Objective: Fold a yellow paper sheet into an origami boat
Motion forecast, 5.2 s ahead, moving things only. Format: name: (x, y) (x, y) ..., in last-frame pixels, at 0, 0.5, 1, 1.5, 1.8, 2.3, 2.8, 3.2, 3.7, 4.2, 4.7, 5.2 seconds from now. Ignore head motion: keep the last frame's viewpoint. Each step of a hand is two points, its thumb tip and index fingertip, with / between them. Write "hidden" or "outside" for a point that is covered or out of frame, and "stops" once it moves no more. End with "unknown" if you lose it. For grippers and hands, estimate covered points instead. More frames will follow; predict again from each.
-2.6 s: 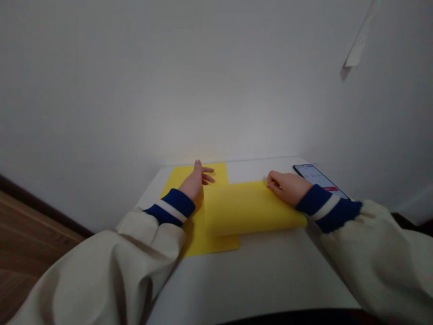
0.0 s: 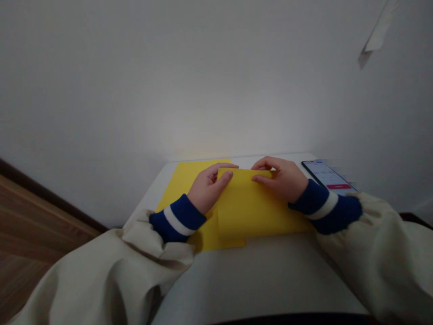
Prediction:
folded yellow paper sheet: (260, 202) (262, 201) (260, 200) (260, 199) (258, 200) (246, 198) (246, 197) (246, 199) (246, 198) (246, 199) stops
left hand: (234, 173)/(237, 169) (238, 175)/(239, 167) (233, 167)/(241, 171) (236, 170)/(244, 169) (231, 172)/(237, 164) (215, 172)/(219, 167) (212, 177)/(217, 172) (210, 180)/(219, 178) (214, 183)/(221, 185) (229, 200)/(222, 186) (231, 213)/(222, 185) (229, 209)/(228, 187)
right hand: (255, 176)/(253, 172) (258, 173)/(246, 167) (256, 172)/(247, 166) (257, 171)/(247, 165) (257, 173)/(246, 166) (266, 175)/(262, 168) (271, 172)/(268, 169) (270, 178)/(264, 175) (269, 178)/(263, 176) (268, 180)/(264, 177) (262, 194)/(263, 177) (263, 193)/(253, 192)

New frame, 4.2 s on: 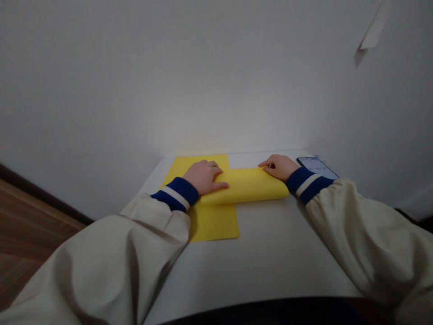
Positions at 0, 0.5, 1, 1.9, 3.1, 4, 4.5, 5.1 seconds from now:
left hand: (229, 185)/(222, 174) (230, 196)/(222, 174) (228, 194)/(227, 175) (236, 189)/(236, 175) (237, 177)/(235, 173) (239, 189)/(232, 172) (235, 187)/(231, 173) (225, 175)/(215, 164)
right hand: (263, 168)/(259, 167) (258, 181)/(259, 167) (259, 180)/(250, 180) (244, 188)/(252, 177) (244, 175)/(252, 173) (241, 188)/(251, 177) (245, 183)/(246, 175) (246, 184)/(246, 175)

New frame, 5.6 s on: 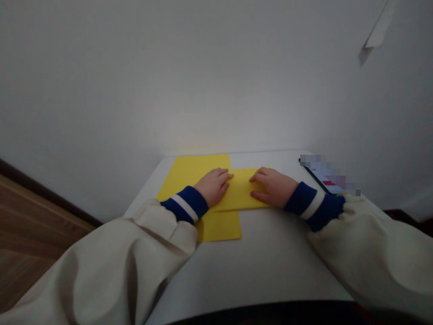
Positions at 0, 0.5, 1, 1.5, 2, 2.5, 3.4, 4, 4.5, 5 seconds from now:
left hand: (227, 183)/(232, 176) (228, 184)/(228, 172) (231, 184)/(230, 167) (235, 177)/(232, 154) (225, 163)/(226, 168) (224, 163)/(224, 153) (221, 163)/(224, 164) (222, 163)/(223, 164) (216, 161)/(220, 158) (219, 167)/(221, 166)
right hand: (251, 193)/(250, 182) (251, 193)/(251, 182) (251, 193)/(250, 181) (256, 169)/(253, 168) (257, 168)/(253, 166) (258, 169)/(254, 162) (263, 165)/(262, 160) (263, 165)/(262, 161) (264, 164)/(262, 160) (270, 164)/(267, 161)

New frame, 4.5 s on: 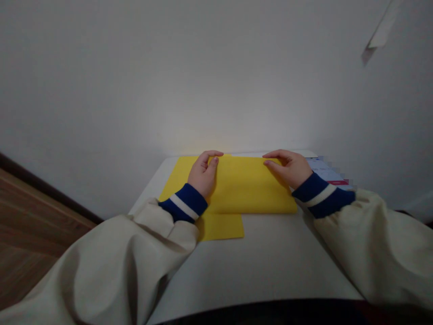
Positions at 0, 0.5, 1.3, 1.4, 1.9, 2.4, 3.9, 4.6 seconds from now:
left hand: (216, 158)/(221, 156) (219, 165)/(222, 164) (220, 173)/(226, 175) (219, 173)/(226, 175) (233, 185)/(225, 176) (233, 186)/(235, 176) (239, 191)/(240, 175) (238, 192)/(239, 175)
right hand: (266, 161)/(263, 158) (272, 162)/(269, 158) (268, 170)/(264, 169) (268, 170)/(263, 168) (267, 171)/(261, 171) (260, 181)/(254, 175) (247, 195)/(252, 177) (249, 200)/(252, 178)

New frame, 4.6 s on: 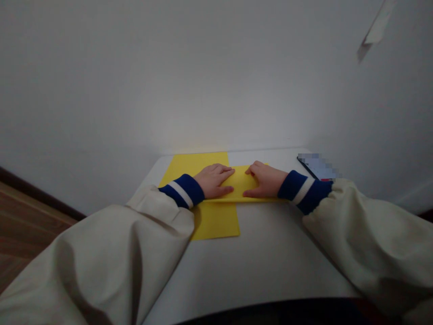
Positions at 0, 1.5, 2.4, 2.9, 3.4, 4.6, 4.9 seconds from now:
left hand: (232, 188)/(234, 171) (223, 177)/(232, 172) (207, 182)/(207, 175) (216, 193)/(213, 182) (212, 193)/(210, 192) (241, 189)/(239, 173) (246, 201)/(239, 173)
right hand: (243, 195)/(246, 174) (250, 177)/(247, 175) (247, 181)/(247, 174) (247, 181)/(247, 173) (247, 181)/(247, 173) (243, 183)/(247, 173) (239, 197)/(247, 176)

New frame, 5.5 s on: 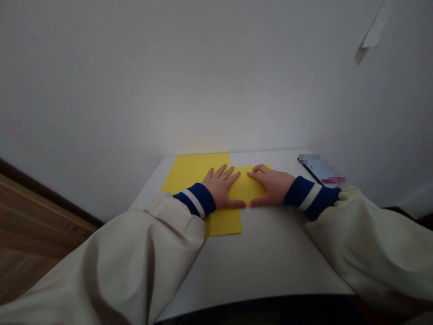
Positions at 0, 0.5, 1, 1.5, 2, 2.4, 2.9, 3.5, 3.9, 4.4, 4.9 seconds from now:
folded yellow paper sheet: (242, 186) (242, 187) (241, 187) (241, 182) (242, 172) (241, 168) (240, 167) (234, 172) (234, 173) (236, 170) (240, 170)
left hand: (246, 207)/(239, 173) (227, 208)/(226, 174) (215, 212)/(222, 175) (235, 196)/(225, 171) (240, 184)/(238, 185) (242, 181)/(237, 182) (242, 181)/(237, 183) (231, 181)/(227, 183) (230, 182)/(226, 185) (227, 173)/(228, 175) (239, 183)/(235, 185)
right hand: (249, 205)/(248, 175) (260, 205)/(254, 174) (278, 203)/(265, 177) (255, 198)/(247, 193) (256, 181)/(254, 181) (251, 180)/(249, 181) (251, 179)/(250, 180) (270, 174)/(268, 174) (273, 170)/(269, 168) (259, 176)/(258, 179) (252, 182)/(250, 184)

